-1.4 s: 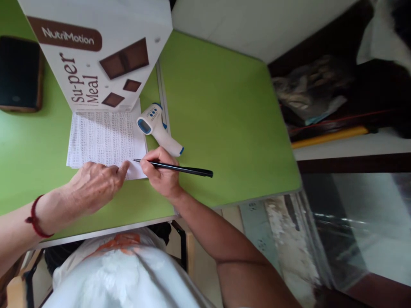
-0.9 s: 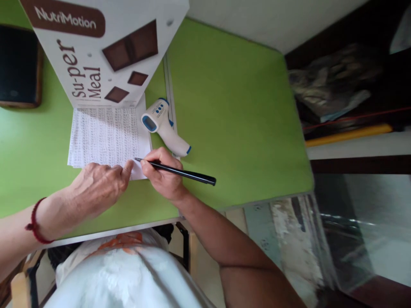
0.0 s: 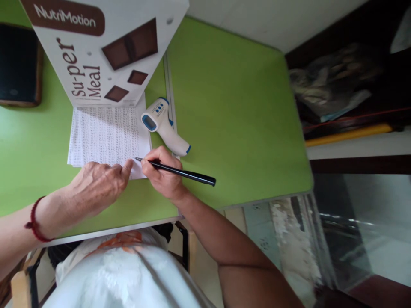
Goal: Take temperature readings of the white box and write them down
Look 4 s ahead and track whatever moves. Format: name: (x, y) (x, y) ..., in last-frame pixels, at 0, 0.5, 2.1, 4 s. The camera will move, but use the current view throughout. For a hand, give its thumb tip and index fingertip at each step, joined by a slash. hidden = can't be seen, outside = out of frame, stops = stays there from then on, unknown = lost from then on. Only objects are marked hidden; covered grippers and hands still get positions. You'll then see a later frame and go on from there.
white Super Meal box: (106, 51) (106, 51) (106, 51) (75, 25)
black pen: (176, 171) (181, 170) (180, 169) (106, 133)
left hand: (106, 177)/(128, 164) (104, 176)/(128, 162) (106, 176)/(128, 165) (71, 96)/(64, 74)
right hand: (141, 161)/(148, 168) (144, 160)/(150, 167) (146, 159)/(151, 166) (111, 182)/(112, 162)

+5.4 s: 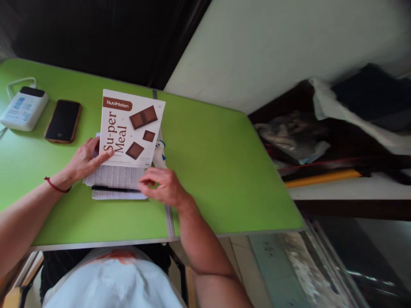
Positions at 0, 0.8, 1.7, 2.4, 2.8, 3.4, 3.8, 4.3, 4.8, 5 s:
white Super Meal box: (130, 128) (128, 129) (129, 127) (129, 127) (129, 128) (128, 128) (128, 129) (119, 120) (114, 109) (121, 111)
white and blue infrared thermometer: (160, 156) (144, 170) (140, 173) (140, 174) (140, 174) (142, 173) (139, 173) (154, 162) (154, 152) (154, 152)
left hand: (114, 152)/(110, 149) (113, 151)/(108, 147) (115, 157)/(110, 147) (116, 159)/(110, 148) (116, 159)/(111, 146) (117, 157)/(111, 148) (120, 157)/(108, 143) (116, 148)/(109, 139) (107, 138)/(95, 119) (103, 135)/(95, 121)
right hand: (138, 182)/(140, 184) (137, 177)/(132, 172) (129, 178)/(128, 182) (128, 177)/(129, 185) (129, 177)/(129, 185) (130, 178)/(130, 181) (126, 178)/(127, 181) (149, 167)/(150, 166) (151, 160)/(156, 152) (155, 160)/(158, 150)

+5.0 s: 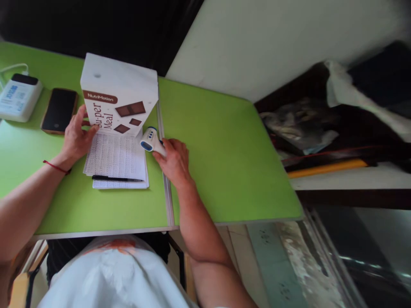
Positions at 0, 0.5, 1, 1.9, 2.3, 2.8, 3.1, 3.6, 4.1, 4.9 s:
black pen: (118, 179) (116, 181) (160, 173) (159, 178) (158, 179) (159, 179) (160, 179) (160, 180) stops
left hand: (100, 126)/(92, 111) (99, 131)/(91, 129) (120, 181)/(126, 172) (119, 186)/(129, 179) stops
right hand: (154, 151)/(158, 141) (133, 181)/(135, 182) (146, 169)/(146, 169) (139, 176)/(143, 180) (140, 176)/(143, 181) (141, 176)/(144, 180) (140, 176)/(144, 181) (141, 175)/(145, 180) stops

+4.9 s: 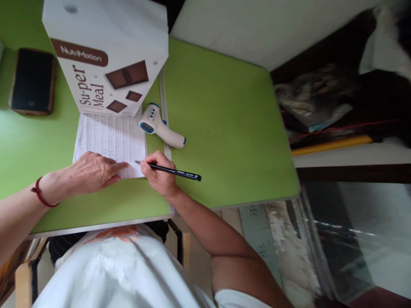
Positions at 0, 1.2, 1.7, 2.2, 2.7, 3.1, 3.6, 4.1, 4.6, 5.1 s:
white Super Meal box: (108, 66) (108, 66) (109, 72) (98, 91) (104, 93) stops
black pen: (168, 170) (111, 155) (105, 172) (101, 174) stops
white and blue infrared thermometer: (161, 127) (161, 127) (161, 127) (161, 127) (177, 115) (131, 156) (127, 160) stops
left hand: (115, 175)/(125, 166) (74, 110)/(73, 104) (97, 114)/(79, 80) (83, 117)/(85, 109) (90, 121)/(83, 112) (91, 125)/(82, 111) (93, 130)/(89, 111) (94, 134)/(89, 110) stops
right hand: (142, 162)/(146, 168) (130, 154)/(124, 156) (121, 169)/(116, 165) (130, 162)/(130, 156) (158, 133)/(160, 120) (123, 171)/(118, 157) (115, 173)/(114, 157) (119, 170)/(120, 167) stops

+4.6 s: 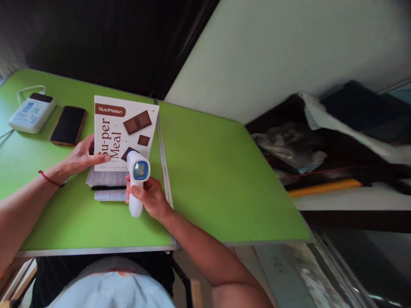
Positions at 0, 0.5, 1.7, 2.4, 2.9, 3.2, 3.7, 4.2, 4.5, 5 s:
white Super Meal box: (125, 134) (124, 133) (125, 134) (116, 123) (124, 120) (127, 121) stops
black pen: (114, 187) (114, 187) (114, 187) (114, 187) (114, 187) (114, 187) (133, 169) (188, 182) (164, 183) (162, 191)
white and blue infrared thermometer: (137, 179) (137, 179) (137, 179) (163, 163) (155, 158) (155, 159) (162, 163) stops
left hand: (112, 159)/(109, 143) (111, 160)/(109, 141) (112, 151)/(110, 143) (109, 144)/(105, 136) (111, 143)/(106, 126) (108, 144)/(104, 126) (102, 164)/(88, 166) (120, 190)/(126, 184) (124, 183)/(121, 186) (112, 164)/(112, 154)
right hand: (128, 188)/(128, 187) (125, 188)/(128, 186) (129, 187)/(129, 186) (157, 167)/(161, 162) (151, 167)/(157, 160) (151, 166)/(155, 157) (150, 174)/(148, 177) (156, 170)/(160, 171) (143, 177)/(145, 175) (142, 187)/(143, 185)

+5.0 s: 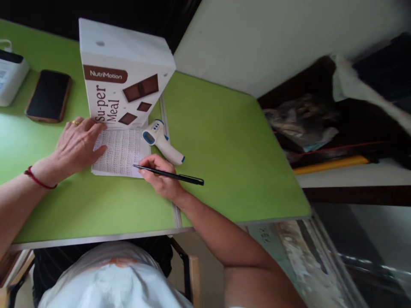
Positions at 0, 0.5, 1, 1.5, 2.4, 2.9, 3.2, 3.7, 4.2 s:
black pen: (170, 175) (172, 179) (174, 176) (175, 167) (170, 162) (172, 161) stops
right hand: (140, 170)/(140, 168) (138, 171)/(138, 168) (139, 168)/(140, 166) (146, 165)/(150, 166) (144, 164)/(148, 172) (145, 163)/(149, 170) stops

